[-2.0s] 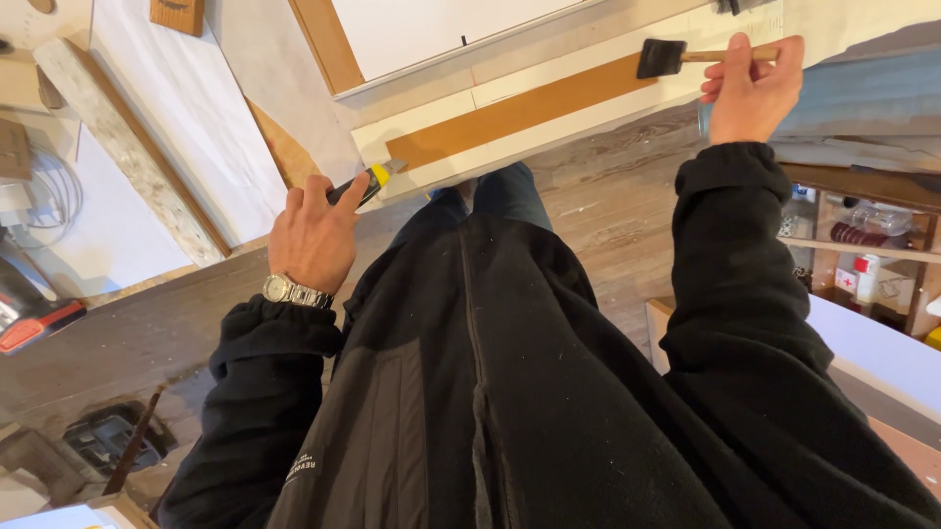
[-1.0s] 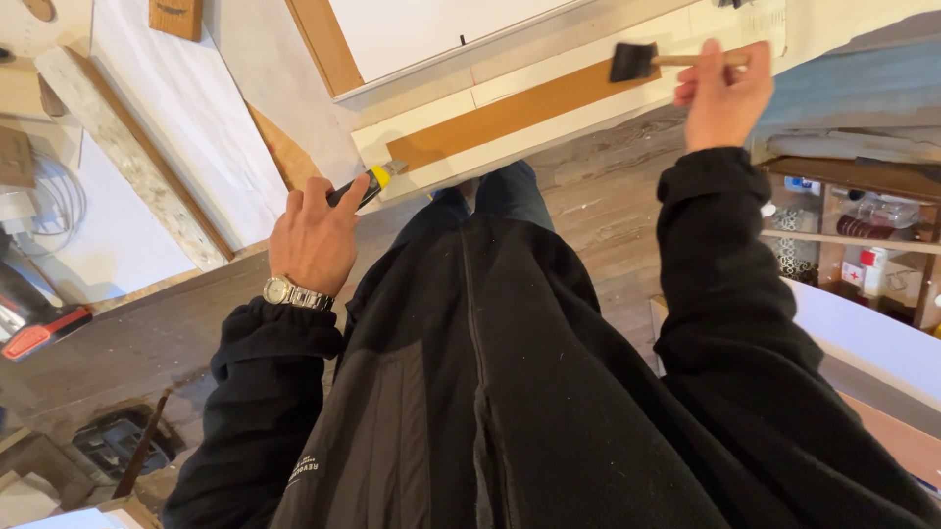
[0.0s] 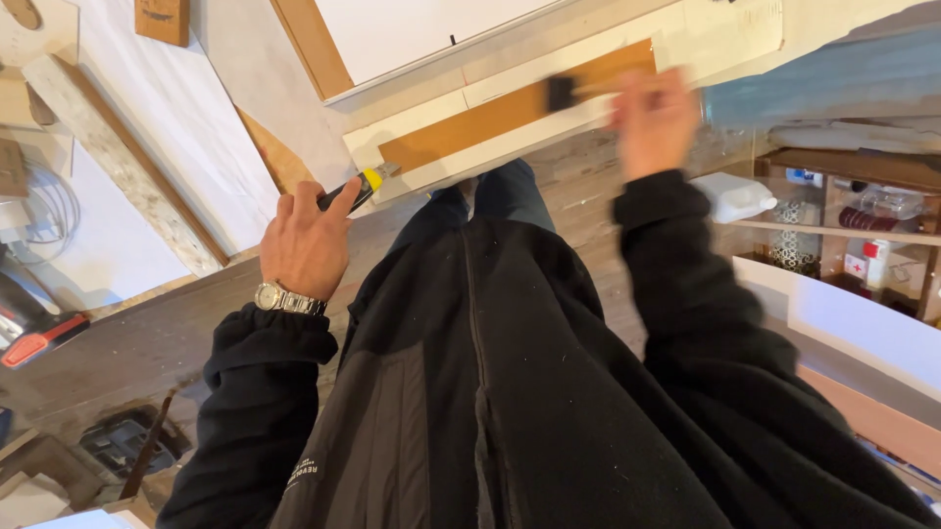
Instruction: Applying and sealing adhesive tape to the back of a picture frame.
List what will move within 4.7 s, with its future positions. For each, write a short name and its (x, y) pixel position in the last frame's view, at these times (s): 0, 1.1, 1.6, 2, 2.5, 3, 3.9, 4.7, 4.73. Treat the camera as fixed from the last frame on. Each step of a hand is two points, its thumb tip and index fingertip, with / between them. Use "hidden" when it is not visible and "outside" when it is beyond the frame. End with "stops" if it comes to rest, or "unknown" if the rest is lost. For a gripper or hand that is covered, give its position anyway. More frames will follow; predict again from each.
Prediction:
black foam brush with wooden handle: (591, 90) (609, 42) (514, 39) (382, 105) (589, 22) (388, 121) (547, 54) (484, 70) (472, 78)
yellow and black utility knife: (354, 190) (360, 193) (408, 246) (415, 256) (417, 251) (416, 250) (410, 258) (402, 258) (402, 256)
left hand: (348, 224)/(356, 183) (368, 230)/(357, 185) (430, 266)/(396, 241) (442, 274)/(405, 252) (442, 270)/(406, 246) (441, 270)/(405, 246) (436, 274)/(400, 252) (429, 274)/(393, 254) (428, 273)/(393, 253)
right hand: (635, 75)/(639, 89) (629, 35)/(652, 20) (486, 56)/(496, 28) (362, 122)/(361, 98) (554, 44)/(557, 20) (378, 124)/(379, 100) (496, 77)/(498, 53) (452, 90)/(448, 65) (443, 99)/(440, 75)

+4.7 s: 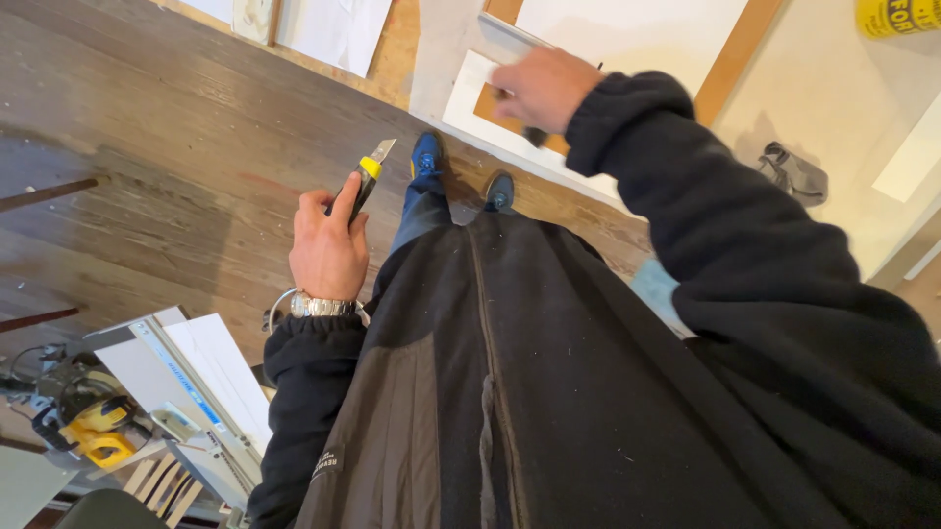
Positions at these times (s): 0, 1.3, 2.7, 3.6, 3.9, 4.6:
black foam brush with wooden handle: (529, 128) (597, 254) hidden hidden hidden hidden
yellow and black utility knife: (362, 185) (399, 152) (369, 83) (361, 74) stops
brown gummed paper tape strip: (556, 141) (556, 141) (556, 141) (614, 270) (589, 256) (572, 240)
left hand: (364, 219)/(356, 176) (370, 173)/(394, 136) (361, 112)/(343, 86) (387, 149)/(381, 117) (413, 183)/(432, 177) (448, 190)/(463, 189)
right hand: (501, 118)/(512, 103) (625, 266)/(631, 277) unknown

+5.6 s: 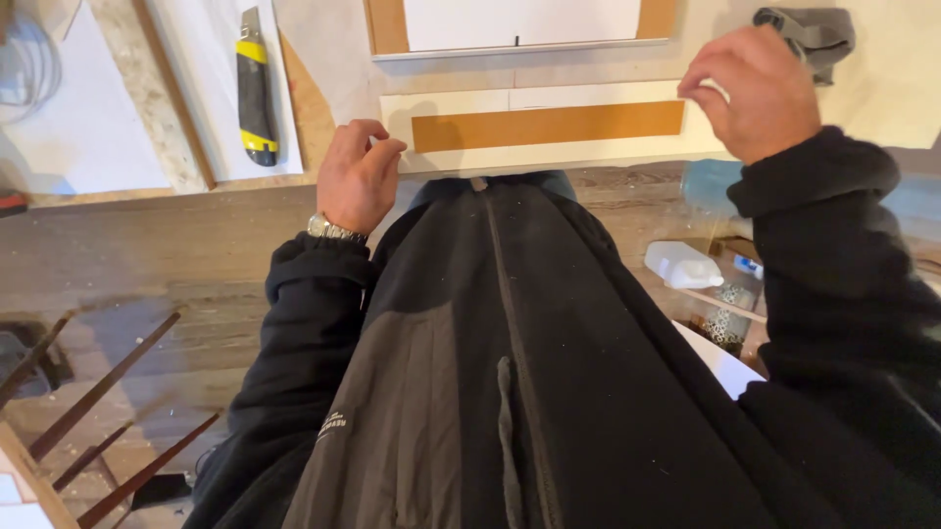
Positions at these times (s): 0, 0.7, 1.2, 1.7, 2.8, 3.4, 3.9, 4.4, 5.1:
brown gummed paper tape strip: (547, 125) (547, 121) (543, 112) hidden (529, 28) (531, 35) (544, 33) (559, 43) (546, 49)
left hand: (389, 155)/(398, 148) (375, 158)/(382, 149) (442, 169)/(426, 129) (394, 130)/(382, 119) (353, 50)/(347, 45) (360, 43)/(341, 48) (364, 47)/(340, 57) (371, 51)/(344, 58) (379, 55)/(345, 50)
right hand: (689, 96)/(697, 99) (690, 103)/(685, 103) (689, 67)/(697, 60) unknown

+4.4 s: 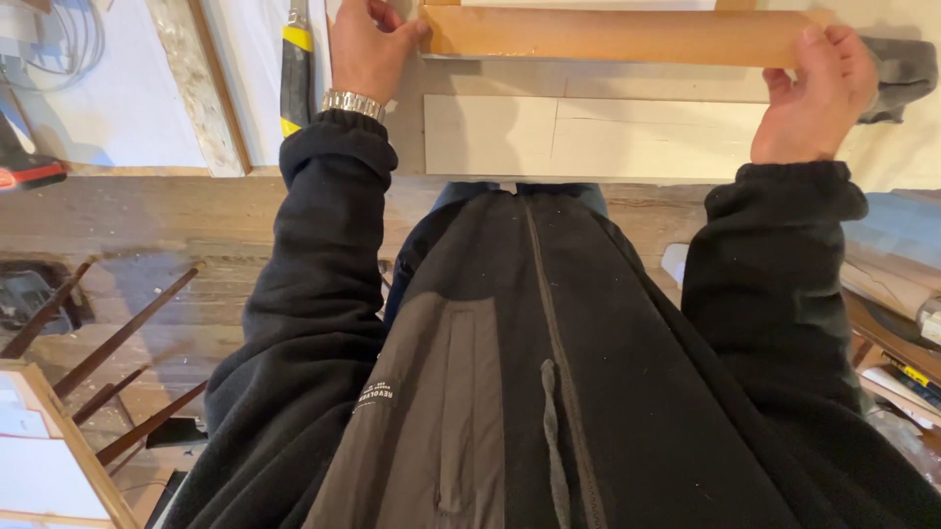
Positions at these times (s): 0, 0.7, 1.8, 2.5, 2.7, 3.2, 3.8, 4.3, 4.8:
brown gummed paper tape strip: (617, 35) (596, 38) (590, 35) (593, 34) (591, 34) (593, 31) (590, 31) (598, 29) (605, 30)
left hand: (420, 25)/(392, 30) (428, 30)/(394, 21) (433, 41)/(426, 13) (434, 51)/(427, 13) (434, 52)/(427, 14) (498, 121)/(476, 42) (552, 147)/(529, 66) (564, 143)/(546, 64) (565, 139)/(545, 65)
right hand: (815, 38)/(812, 41) (772, 41)/(765, 50) (765, 42)/(764, 51) (766, 39)/(764, 49) (763, 39)/(762, 47) (758, 41)/(754, 49) (744, 41)/(741, 44) (732, 41)/(731, 42) (731, 46)/(730, 44)

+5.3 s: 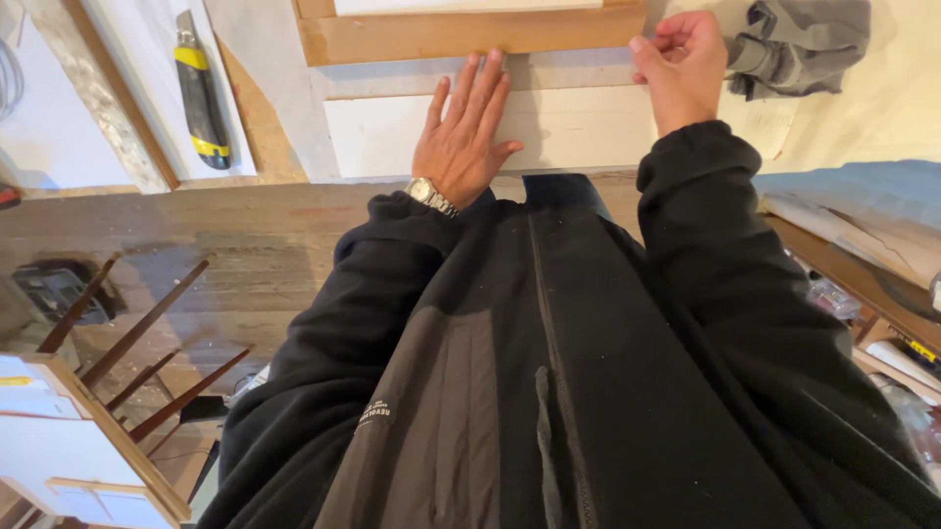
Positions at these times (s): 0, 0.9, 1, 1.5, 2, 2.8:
left hand: (521, 147)/(504, 72) (592, 145)/(594, 57) (593, 144)/(595, 56) (599, 142)/(603, 54) (598, 152)/(585, 111) (573, 165)/(560, 170)
right hand: (640, 38)/(663, 29) (657, 38)/(672, 30) (655, 36)/(671, 26) (627, 29)/(654, 16) outside outside

